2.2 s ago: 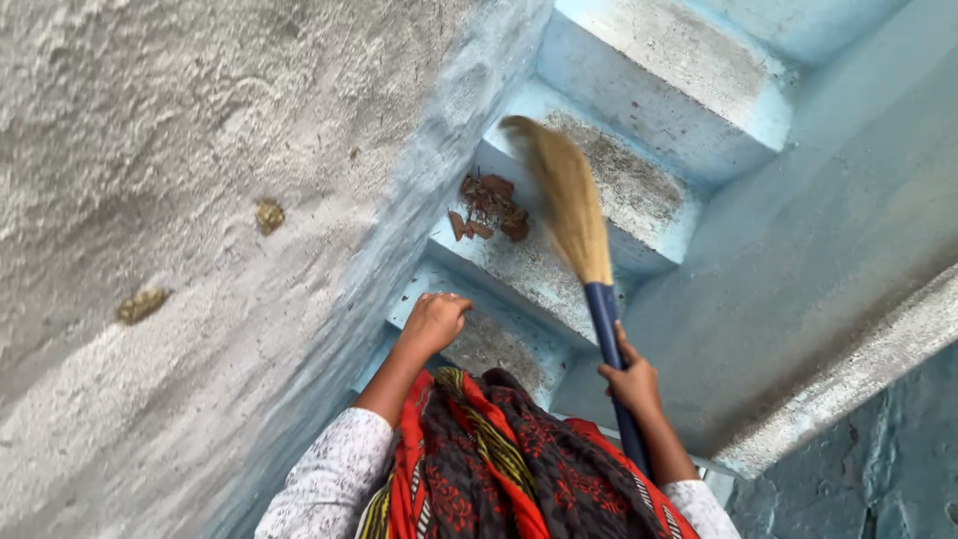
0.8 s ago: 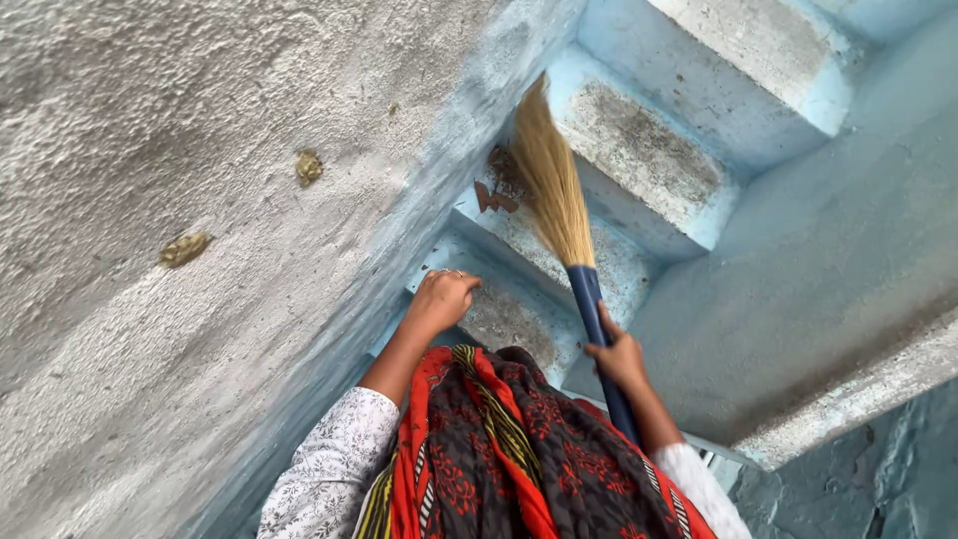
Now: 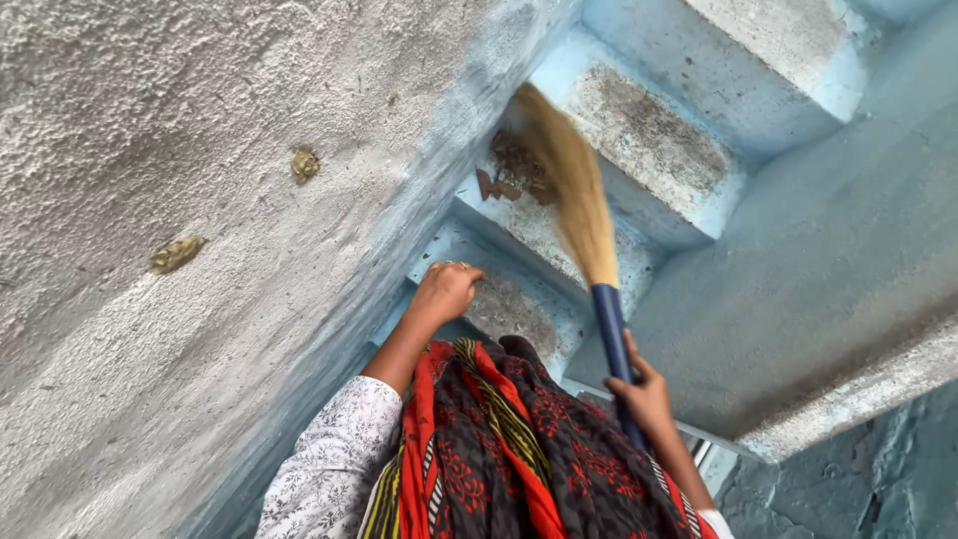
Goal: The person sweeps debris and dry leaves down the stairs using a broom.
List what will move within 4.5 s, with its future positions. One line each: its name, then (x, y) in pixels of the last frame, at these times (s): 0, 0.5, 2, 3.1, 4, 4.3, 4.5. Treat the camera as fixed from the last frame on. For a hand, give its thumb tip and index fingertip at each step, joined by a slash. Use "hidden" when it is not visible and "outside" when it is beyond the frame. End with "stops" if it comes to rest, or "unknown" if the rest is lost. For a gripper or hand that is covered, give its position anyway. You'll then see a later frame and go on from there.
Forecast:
grass broom with blue handle: (603, 286) (577, 262) (609, 299) (696, 303) (619, 229) (616, 172) (593, 196)
left hand: (470, 285)/(483, 278) (488, 285)/(499, 278) (490, 258)/(499, 256) (491, 251)/(501, 251) (475, 244)/(487, 243) (467, 246)/(479, 243) (460, 245)/(472, 244)
right hand: (609, 379)/(627, 334) (586, 347)/(600, 299) (591, 385)/(619, 362) (645, 362)/(690, 345) (594, 300)/(627, 267) (594, 245)/(627, 210) (577, 265)/(606, 223)

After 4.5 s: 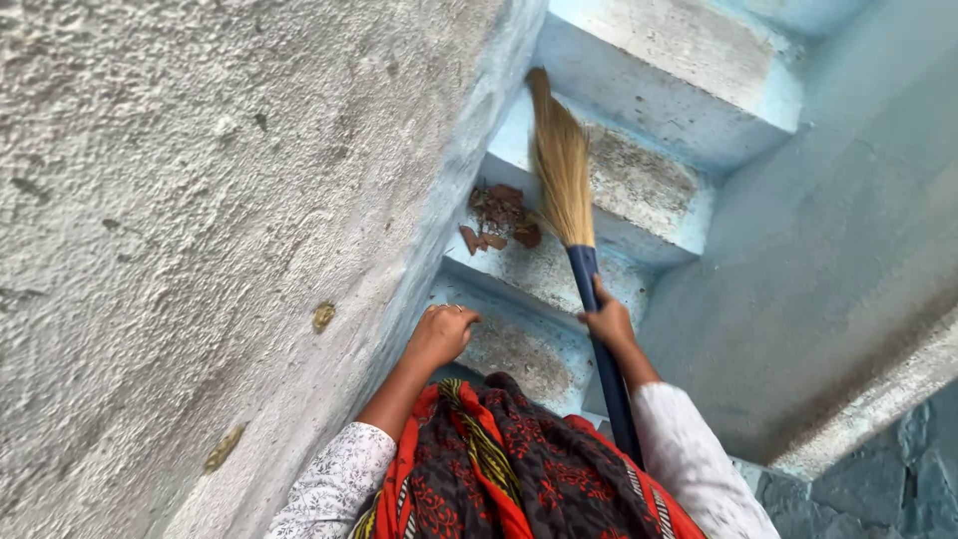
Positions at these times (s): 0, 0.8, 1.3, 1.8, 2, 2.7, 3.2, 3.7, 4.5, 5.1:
grass broom with blue handle: (581, 249) (563, 289) (637, 314) (581, 346) (655, 366) (696, 335) (708, 320) (690, 323) (615, 277) (606, 276)
left hand: (465, 324)/(477, 320) (479, 328)/(491, 321) (498, 333)/(509, 324) (494, 327)/(506, 322) (504, 327)/(516, 322) (497, 330)/(505, 325) (489, 333)/(500, 328) (491, 335)/(500, 330) (490, 327)/(501, 320) (479, 319)/(489, 314)
right hand: (579, 316)/(598, 272) (574, 368)/(584, 317) (635, 408)/(660, 362) (588, 445)/(606, 387) (641, 466)/(671, 418) (665, 408)/(695, 382) (669, 384)/(707, 346) (670, 395)/(699, 350) (610, 361)/(633, 311) (611, 362)/(626, 316)

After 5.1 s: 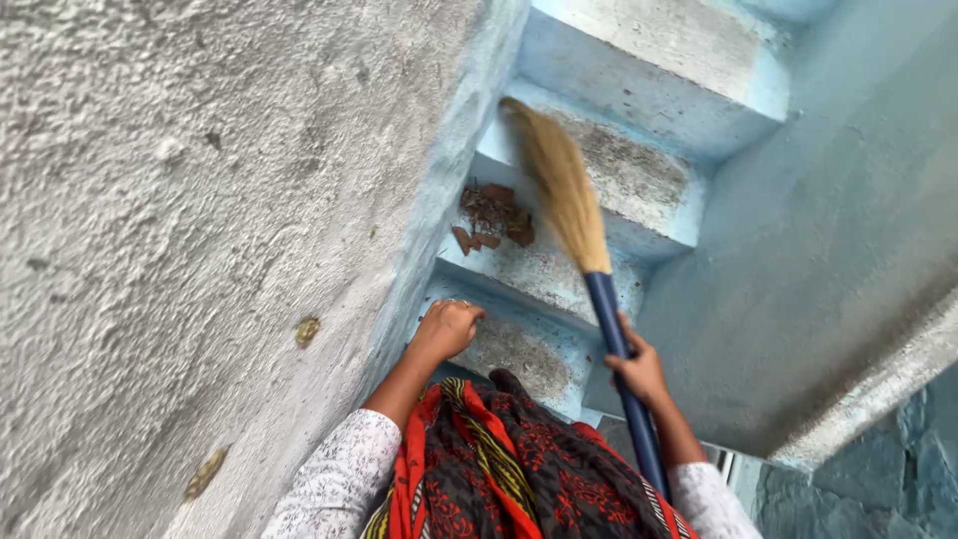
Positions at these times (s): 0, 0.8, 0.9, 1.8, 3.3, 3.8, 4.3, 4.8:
grass broom with blue handle: (597, 274) (612, 322) (627, 304) (687, 334) (696, 322) (641, 311) (610, 296) (604, 263)
left hand: (471, 323)/(481, 317) (472, 322)/(483, 313) (477, 324)/(486, 315) (509, 320)/(521, 315) (513, 318)/(522, 312) (512, 321)/(521, 315) (484, 327)/(494, 320) (460, 331)/(471, 321)
right hand: (606, 360)/(619, 314) (628, 420)/(640, 369) (634, 398)/(650, 350) (657, 432)/(685, 382) (663, 399)/(696, 353) (628, 401)/(663, 359) (611, 377)/(630, 347) (613, 341)/(631, 304)

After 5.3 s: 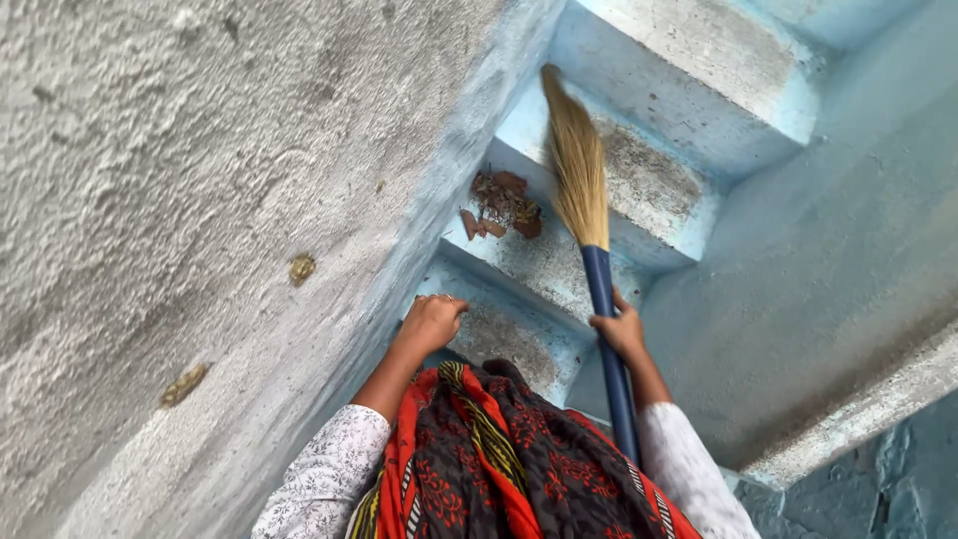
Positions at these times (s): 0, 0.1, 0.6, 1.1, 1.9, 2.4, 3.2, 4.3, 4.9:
grass broom with blue handle: (594, 249) (610, 259) (587, 272) (635, 301) (645, 349) (677, 342) (660, 329) (613, 308) (606, 263)
left hand: (453, 316)/(467, 309) (453, 314)/(468, 308) (462, 330)/(474, 321) (481, 337)/(494, 331) (507, 331)/(519, 327) (498, 316)/(508, 317) (484, 311)/(494, 311) (483, 306)/(496, 306) (459, 316)/(472, 308)
right hand: (594, 322)/(616, 286) (612, 339)/(635, 301) (591, 345)/(613, 305) (635, 389)/(658, 345) (634, 447)/(671, 400) (651, 412)/(685, 376) (634, 403)/(665, 366) (595, 387)/(623, 361) (594, 338)/(616, 308)

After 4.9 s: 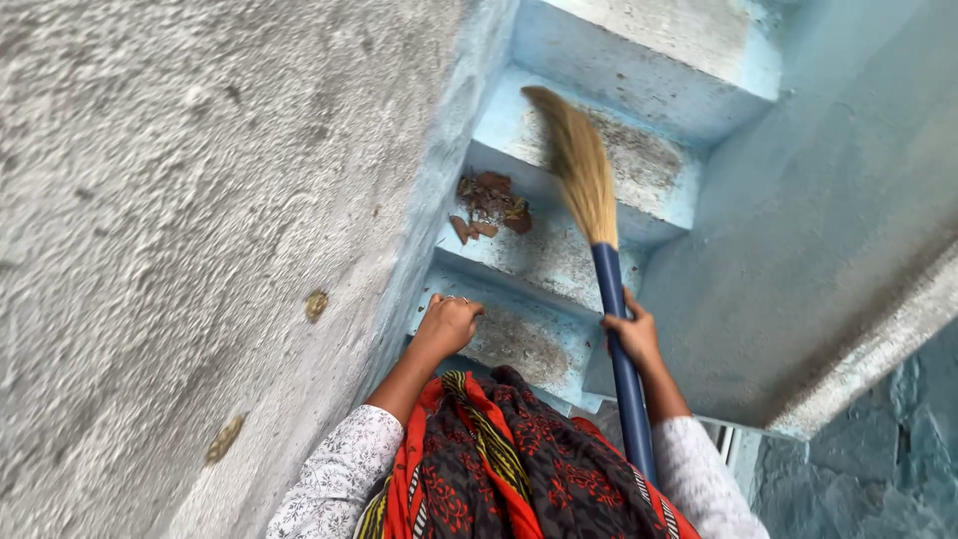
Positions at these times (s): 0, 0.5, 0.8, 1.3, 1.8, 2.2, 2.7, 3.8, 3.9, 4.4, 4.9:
grass broom with blue handle: (603, 247) (566, 269) (613, 297) (581, 304) (679, 310) (699, 307) (697, 304) (638, 260) (619, 267) (595, 223) (595, 289)
left hand: (469, 322)/(480, 313) (461, 331)/(473, 323) (479, 319)/(489, 313) (479, 324)/(491, 317) (482, 320)/(494, 315) (488, 313)/(499, 311) (498, 312)/(508, 309) (488, 305)/(499, 300) (489, 309)/(499, 302) (478, 302)/(487, 295) (473, 301)/(485, 295)
right hand: (603, 322)/(620, 289) (583, 343)/(598, 295) (628, 389)/(646, 339) (595, 388)/(612, 334) (655, 391)/(694, 353) (675, 393)/(695, 348) (674, 382)/(693, 337) (624, 339)/(655, 302) (611, 337)/(639, 299) (591, 297)/(613, 256) (611, 378)/(627, 329)

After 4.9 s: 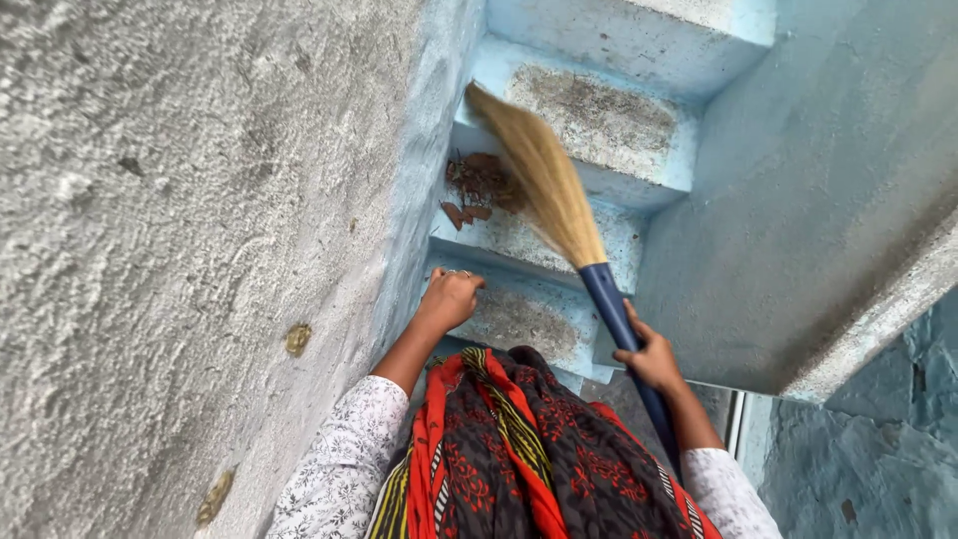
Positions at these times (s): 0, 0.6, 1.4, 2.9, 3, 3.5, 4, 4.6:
grass broom with blue handle: (593, 266) (598, 269) (616, 313) (620, 268) (617, 262) (615, 230) (574, 201) (595, 298)
left hand: (468, 295)/(481, 287) (485, 304)/(498, 296) (504, 307)/(518, 303) (499, 299)/(512, 293) (494, 299)/(507, 293) (470, 279)/(481, 268) (462, 293)/(472, 284) (486, 301)/(498, 294)
right hand: (617, 355)/(630, 304) (616, 359)/(635, 310) (615, 409)/(644, 367) (614, 347)/(642, 311) (618, 346)/(639, 313) (619, 313)/(636, 272) (582, 284)/(596, 240) (608, 389)/(624, 344)

